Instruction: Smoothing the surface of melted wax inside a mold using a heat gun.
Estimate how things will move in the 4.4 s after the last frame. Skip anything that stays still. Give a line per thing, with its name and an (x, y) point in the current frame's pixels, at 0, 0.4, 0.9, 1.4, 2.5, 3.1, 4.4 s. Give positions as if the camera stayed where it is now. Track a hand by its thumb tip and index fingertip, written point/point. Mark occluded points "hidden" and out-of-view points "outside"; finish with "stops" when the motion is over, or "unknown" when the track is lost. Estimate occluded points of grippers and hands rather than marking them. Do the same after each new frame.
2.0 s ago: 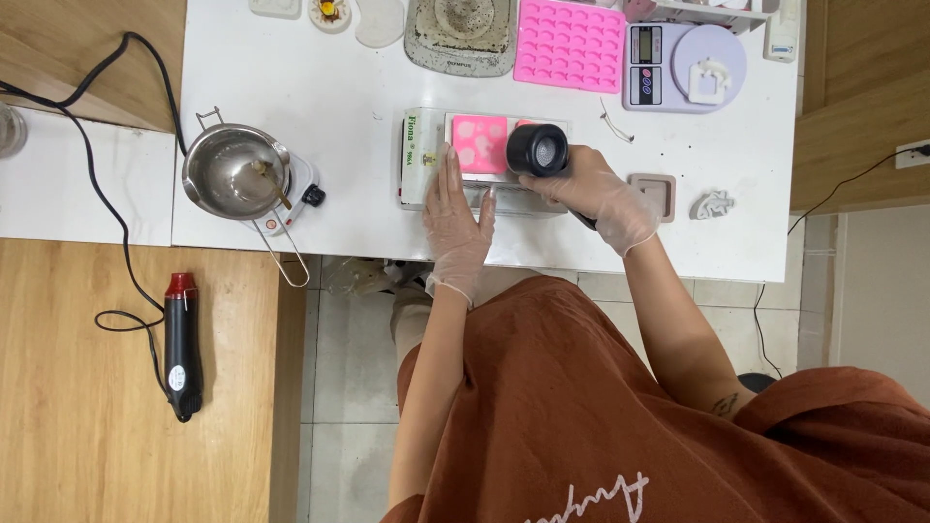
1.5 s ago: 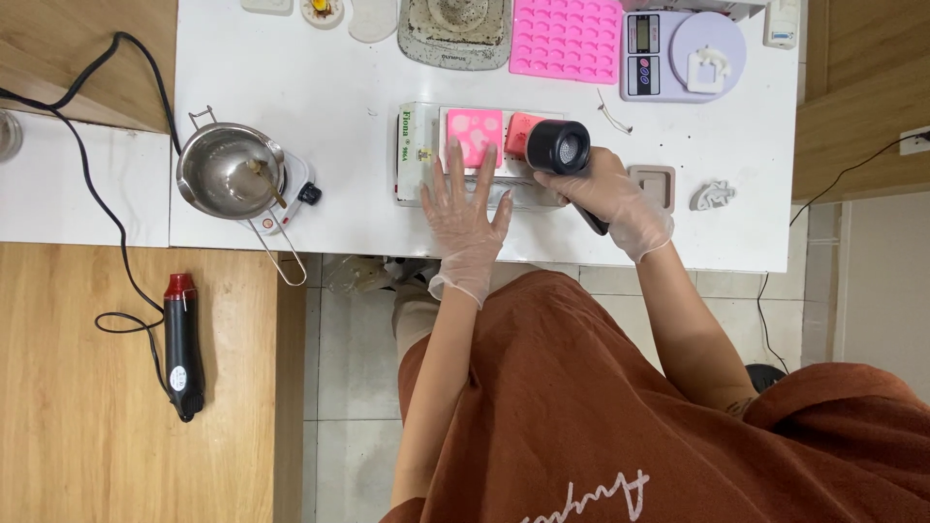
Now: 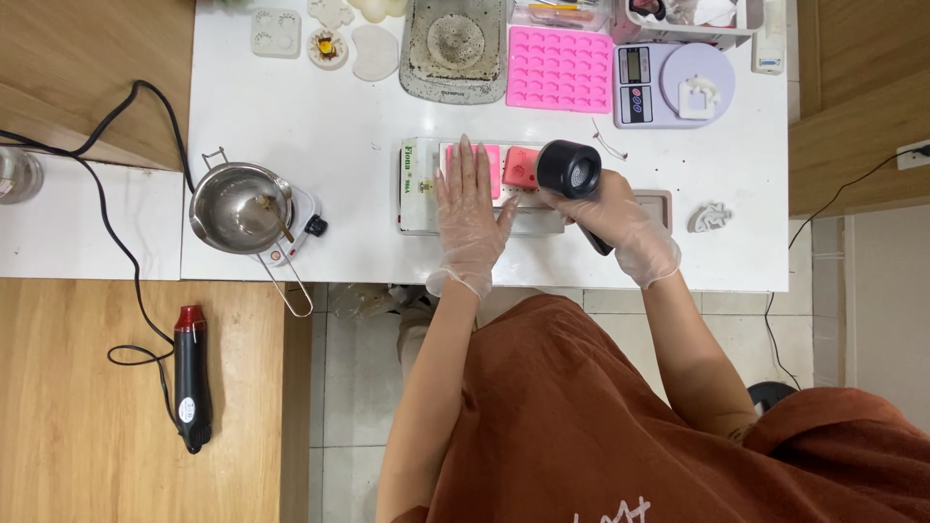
black handheld blower with round head: (570, 170) (584, 165) (580, 164) (554, 177) (506, 165) (471, 190) (490, 168)
left hand: (518, 197)/(477, 143) (527, 193)/(495, 141) (522, 207)/(492, 155) (505, 205)/(464, 158) (509, 224)/(477, 196) (501, 239)/(474, 216) (506, 191)/(479, 158)
right hand: (538, 201)/(550, 198) (559, 193)/(567, 189) (552, 192)/(561, 188) (528, 203)/(542, 201) (504, 199)/(493, 197) (503, 208)/(495, 215) (490, 201)/(501, 133)

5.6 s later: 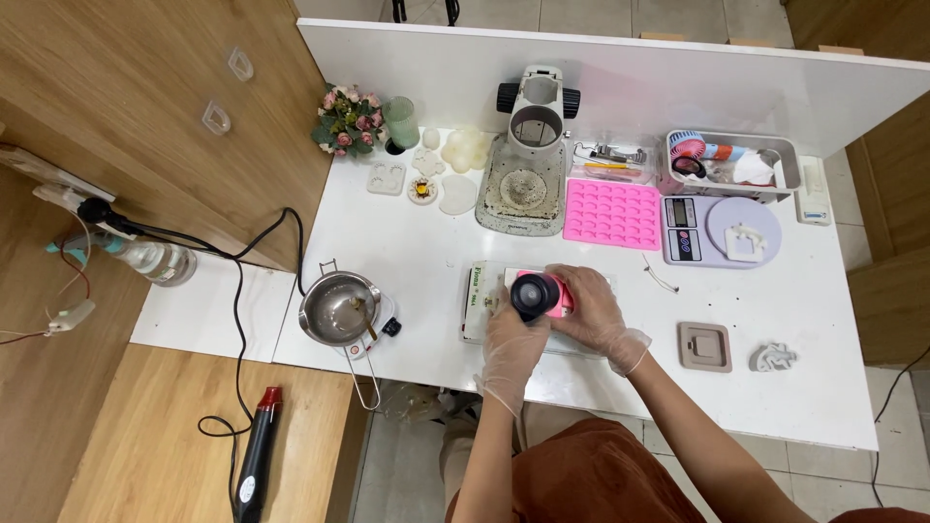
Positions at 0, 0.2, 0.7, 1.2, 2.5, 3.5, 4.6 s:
black handheld blower with round head: (532, 295) (536, 300) (518, 306) (500, 298) (515, 293) (518, 295) (564, 315)
left hand: (544, 317)/(519, 290) (542, 321)/(518, 293) (525, 324)/(515, 317) (534, 299)/(523, 297) (536, 306)/(529, 298) (535, 308)/(523, 297) (562, 333)/(545, 325)
right hand: (543, 320)/(552, 269) (540, 323)/(551, 272) (538, 324)/(557, 269) (542, 318)/(558, 270) (544, 320)/(557, 271) (542, 322)/(556, 270) (554, 285)/(551, 289)

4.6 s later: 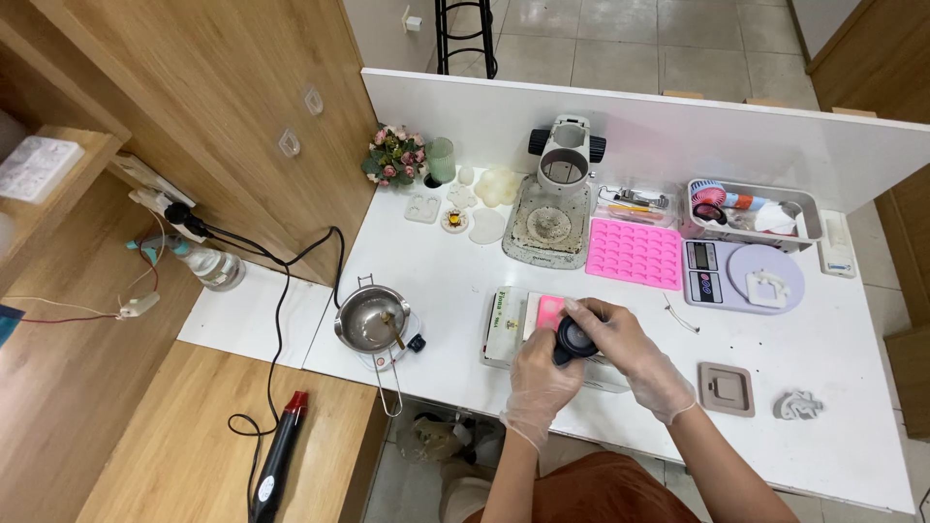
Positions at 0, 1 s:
black handheld blower with round head: (577, 336) (553, 318)
left hand: (574, 353)/(558, 344) (557, 335)/(548, 314)
right hand: (568, 305)/(565, 311) (581, 300)/(584, 285)

